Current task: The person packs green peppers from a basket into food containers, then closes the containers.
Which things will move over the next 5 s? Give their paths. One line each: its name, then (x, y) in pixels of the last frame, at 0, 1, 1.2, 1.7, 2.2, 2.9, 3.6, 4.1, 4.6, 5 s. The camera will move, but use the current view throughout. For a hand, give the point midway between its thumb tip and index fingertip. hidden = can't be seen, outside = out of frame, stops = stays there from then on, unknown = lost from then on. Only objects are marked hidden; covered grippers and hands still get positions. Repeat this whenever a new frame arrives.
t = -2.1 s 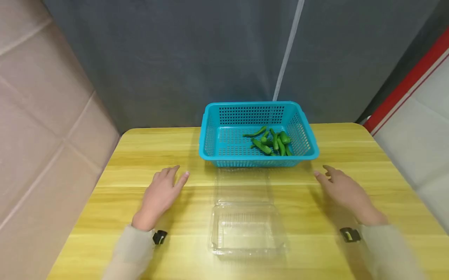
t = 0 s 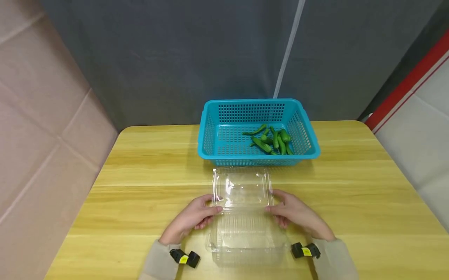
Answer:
clear plastic clamshell container: (246, 216) (244, 214) (243, 214) (242, 215) (240, 207) (238, 191) (237, 186) stops
left hand: (221, 208) (220, 206) (219, 204) (218, 206) (217, 196) (216, 180) (216, 173) stops
right hand: (268, 202) (266, 205) (265, 204) (263, 207) (261, 197) (259, 181) (257, 176) stops

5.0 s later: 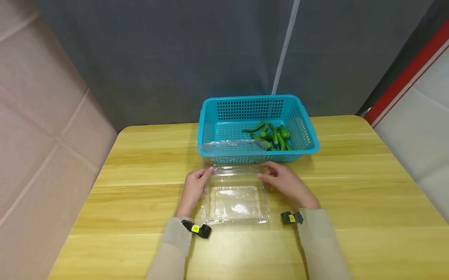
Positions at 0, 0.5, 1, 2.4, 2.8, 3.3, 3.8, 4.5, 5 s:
right hand: (258, 172) (268, 170) (284, 143) (272, 136) (264, 136) (257, 137) (260, 136) (270, 136) (275, 135)

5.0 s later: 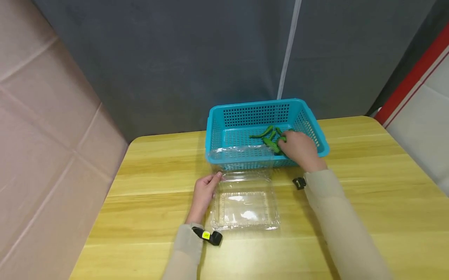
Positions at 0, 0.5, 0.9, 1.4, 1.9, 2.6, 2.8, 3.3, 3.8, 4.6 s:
curved green pepper: (282, 140) (285, 142) (288, 141) (293, 142) (293, 142) (283, 141) (276, 147) (264, 163) (247, 178) (246, 185)
right hand: (282, 138) (286, 140) (289, 139) (294, 141) (293, 141) (286, 143) (282, 149) (271, 165) (252, 181) (250, 187)

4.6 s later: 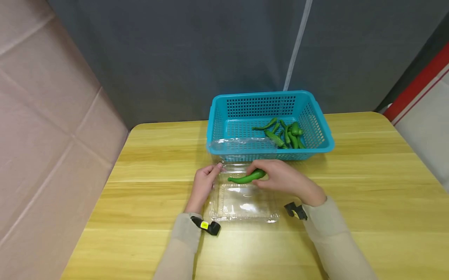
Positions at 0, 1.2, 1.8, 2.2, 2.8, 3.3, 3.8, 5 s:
curved green pepper: (247, 179) (243, 187) (242, 197) (240, 203) (236, 210) (234, 213) stops
right hand: (251, 181) (246, 189) (246, 202) (246, 209) (245, 215) (240, 216) (239, 204) (260, 174)

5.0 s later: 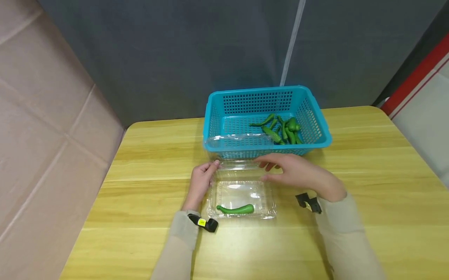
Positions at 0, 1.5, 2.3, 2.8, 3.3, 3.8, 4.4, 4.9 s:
right hand: (259, 171) (278, 134) (276, 131) (275, 128) (273, 136) (277, 137) unknown

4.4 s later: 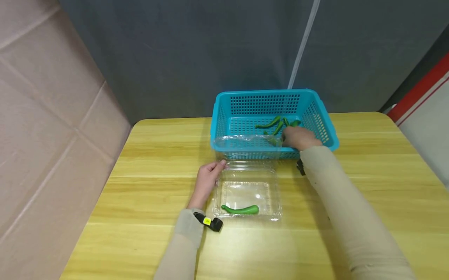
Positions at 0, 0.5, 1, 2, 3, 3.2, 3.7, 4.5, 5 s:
thick green pepper: (275, 137) (274, 135) (277, 130) (287, 116) (288, 109) (291, 108) (305, 108) (315, 116) (318, 121)

